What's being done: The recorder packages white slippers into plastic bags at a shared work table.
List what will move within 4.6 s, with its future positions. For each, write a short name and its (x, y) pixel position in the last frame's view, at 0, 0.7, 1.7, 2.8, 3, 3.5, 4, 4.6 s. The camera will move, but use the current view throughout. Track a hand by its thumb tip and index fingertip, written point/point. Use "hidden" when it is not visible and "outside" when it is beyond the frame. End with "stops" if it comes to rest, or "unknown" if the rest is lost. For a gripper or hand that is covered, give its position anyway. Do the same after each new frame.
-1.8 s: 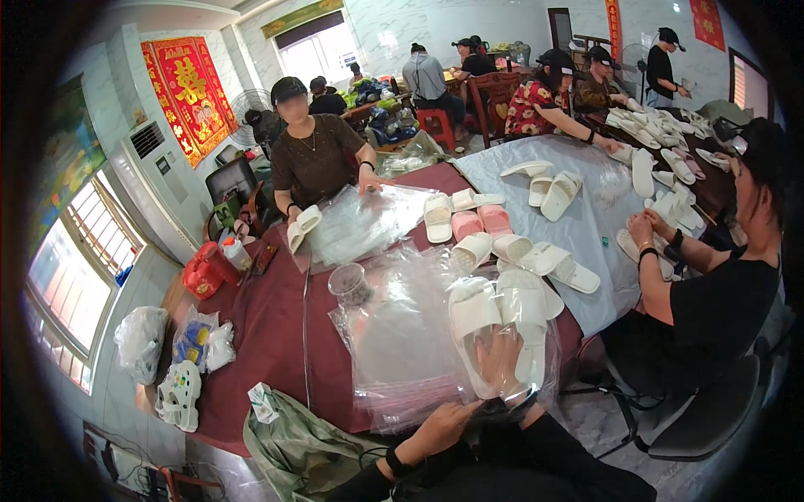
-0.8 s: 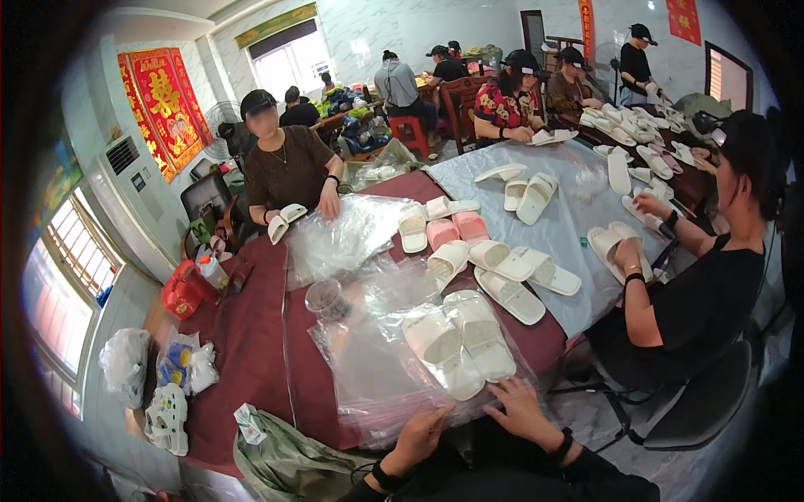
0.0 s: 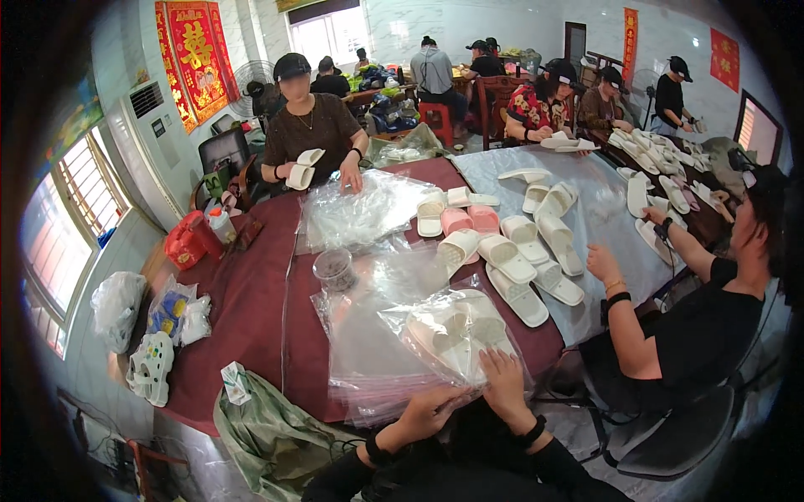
pair of white slippers: (462, 336) (468, 304) (341, 419) (345, 394) (324, 382) (292, 442) hidden hidden
clear plastic bag: (462, 341) (488, 321) (337, 416) (338, 389) (313, 380) (291, 441) hidden hidden
green woven sack: (270, 437) (277, 445) (272, 447) (281, 441) (287, 447) (275, 447) (276, 450) (272, 438)
left hand: (458, 402)/(467, 387) (296, 412)/(282, 396) (329, 438)/(320, 428) (365, 484)/(362, 483) (364, 491)/(361, 490) (366, 494)/(362, 493) (371, 479)/(372, 480) (349, 424)/(353, 419)
right hand: (486, 382)/(482, 353) (508, 354)/(514, 341) (385, 417)/(382, 405) (396, 389)/(392, 384) (370, 385)/(364, 375) (305, 448)/(305, 433) (332, 449)/(318, 432) (404, 381)/(397, 356)

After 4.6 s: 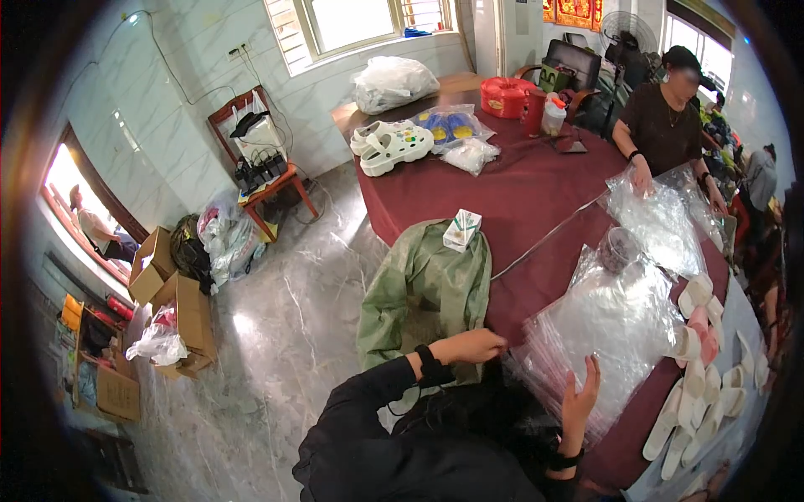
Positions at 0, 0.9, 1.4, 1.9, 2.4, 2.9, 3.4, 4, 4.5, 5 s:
pair of white slippers: (673, 427) (673, 427) (673, 427) (673, 427) (673, 427) (673, 427) (668, 427) (671, 428) (661, 417) (648, 409)
left hand: (499, 352)/(504, 352) (590, 354)/(596, 367) (557, 354)/(574, 365) (564, 372)/(575, 364) (548, 378)/(561, 360) (549, 380)/(565, 363) stops
right hand: (569, 377)/(588, 358) (484, 409)/(490, 388) (471, 408)/(470, 384) (523, 385)/(529, 370) (573, 405)/(589, 393) (639, 421)/(657, 418) (632, 432)/(653, 430) (648, 424)/(655, 418) (628, 423)/(638, 410) (605, 427)/(630, 417)

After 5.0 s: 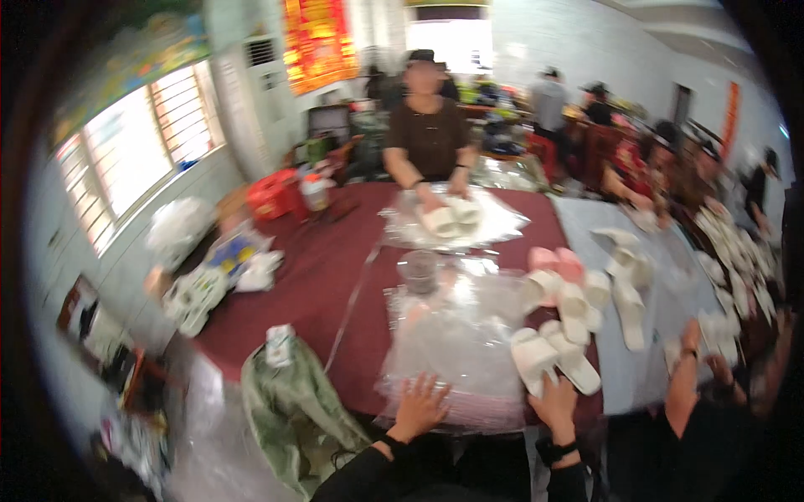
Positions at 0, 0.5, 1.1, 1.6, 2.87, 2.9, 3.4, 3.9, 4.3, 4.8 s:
pair of white slippers: (553, 359) (551, 356) (554, 367) (502, 413) (487, 430) (486, 430) (467, 428) (484, 410) (494, 399) (493, 401)
left hand: (448, 404)/(449, 383) (455, 403)/(454, 380) (456, 396)/(456, 375) (444, 393)/(449, 380) (454, 390)/(450, 388) (454, 390)/(450, 388) (440, 378)/(445, 368) (439, 374)/(443, 361) (449, 381)/(459, 366) (454, 390)/(465, 372)
right hand: (531, 398)/(546, 374) (544, 367)/(545, 355) (565, 374)/(559, 356) (527, 436)/(520, 410) (519, 456)/(507, 430) (518, 456)/(507, 431) (481, 452)/(474, 424) (478, 432)/(484, 404) (473, 429)/(483, 411) (469, 415)/(479, 402)

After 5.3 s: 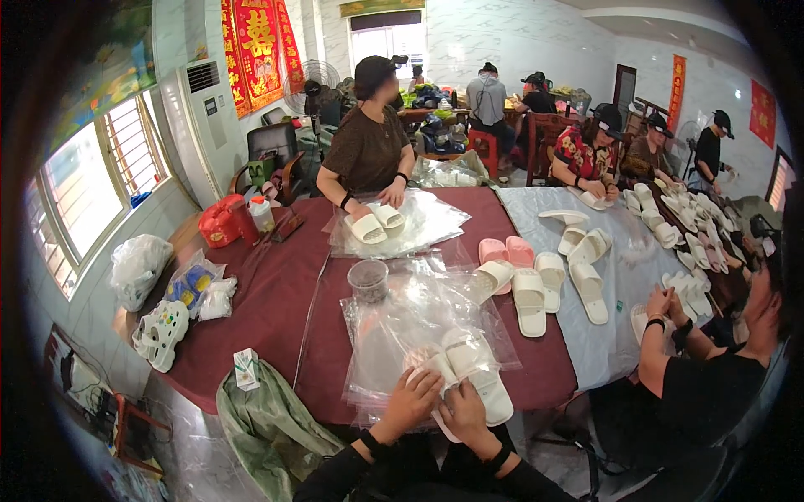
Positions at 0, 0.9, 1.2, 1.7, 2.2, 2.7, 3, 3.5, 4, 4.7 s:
pair of white slippers: (465, 383) (487, 373) (478, 373) (471, 376) (462, 382) (462, 395) (466, 391) (469, 376) (468, 367) (446, 362)
clear plastic bag: (446, 339) (474, 346) (466, 350) (455, 356) (449, 364) (454, 376) (456, 373) (459, 361) (466, 353) (452, 351)
left hand: (434, 398)/(442, 379) (462, 427)/(477, 409) (436, 399)/(433, 373) (424, 392)/(424, 377) (406, 382)/(398, 365) (410, 390)/(408, 385) (416, 400)/(415, 395) (424, 402)/(423, 395) (431, 396)/(430, 385) (407, 390)/(407, 381)
right hand: (440, 402)/(451, 392) (466, 401)/(473, 389) (466, 405)/(474, 393) (473, 401)/(483, 383) (464, 408)/(475, 385) (461, 420)/(476, 399) (458, 416)/(475, 397) (457, 390)/(474, 377) (452, 384)/(466, 379) (446, 387)/(456, 362)

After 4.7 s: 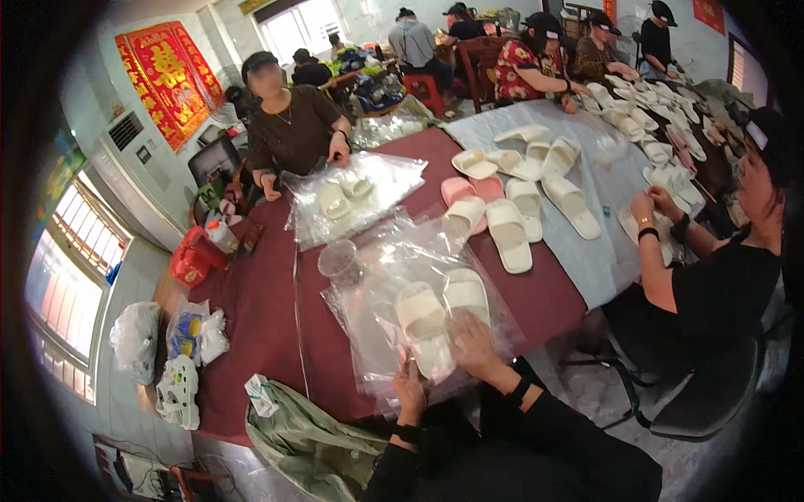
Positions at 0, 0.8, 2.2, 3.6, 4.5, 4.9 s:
pair of white slippers: (443, 320) (448, 321) (448, 309) (437, 327) (360, 437) (373, 433)
clear plastic bag: (446, 307) (441, 308) (445, 296) (440, 318) (347, 422) (360, 425)
green woven sack: (308, 452) (308, 452) (308, 452) (308, 452) (321, 432) (325, 435)
left hand: (415, 360)/(413, 351) (415, 358)/(412, 347) (418, 358)/(415, 346) (400, 389)/(401, 369) (343, 475)/(340, 486) (370, 472)/(365, 477)
right hand: (452, 346)/(454, 318) (481, 361)/(485, 323) (445, 371)/(460, 353) (498, 309)/(495, 307) (357, 433)/(358, 433) (363, 435)/(364, 434)

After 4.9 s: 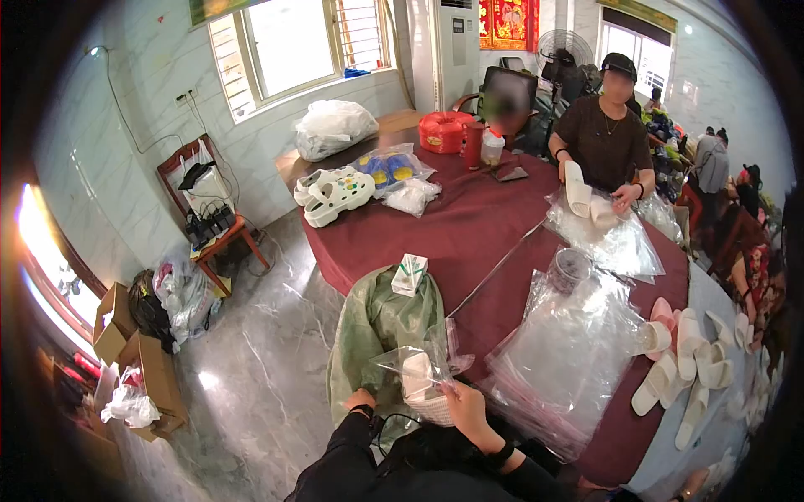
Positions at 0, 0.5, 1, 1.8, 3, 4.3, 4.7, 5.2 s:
pair of white slippers: (427, 387) (374, 359) (380, 370) (380, 370) (380, 370) (380, 370) hidden hidden
clear plastic bag: (423, 370) (374, 354) (380, 368) (380, 368) (380, 368) (380, 368) hidden hidden
pair of white slippers: (652, 360) (652, 360) (652, 360) (652, 360) (652, 360) (641, 378) (640, 397) (672, 408)
left hand: (370, 398)/(360, 395) (304, 390)/(299, 387) (321, 381)/(316, 379) (522, 379)/(529, 362) (553, 414)/(571, 389) (548, 416)/(569, 396) (541, 413)/(561, 394) (544, 412)/(562, 394)
right hand: (442, 386)/(439, 385) (397, 393)/(401, 370) (496, 388)/(510, 368) (532, 403)/(546, 386) (570, 416)/(571, 409) (606, 416)/(635, 412) (615, 432)/(634, 437) (644, 434)/(667, 435)

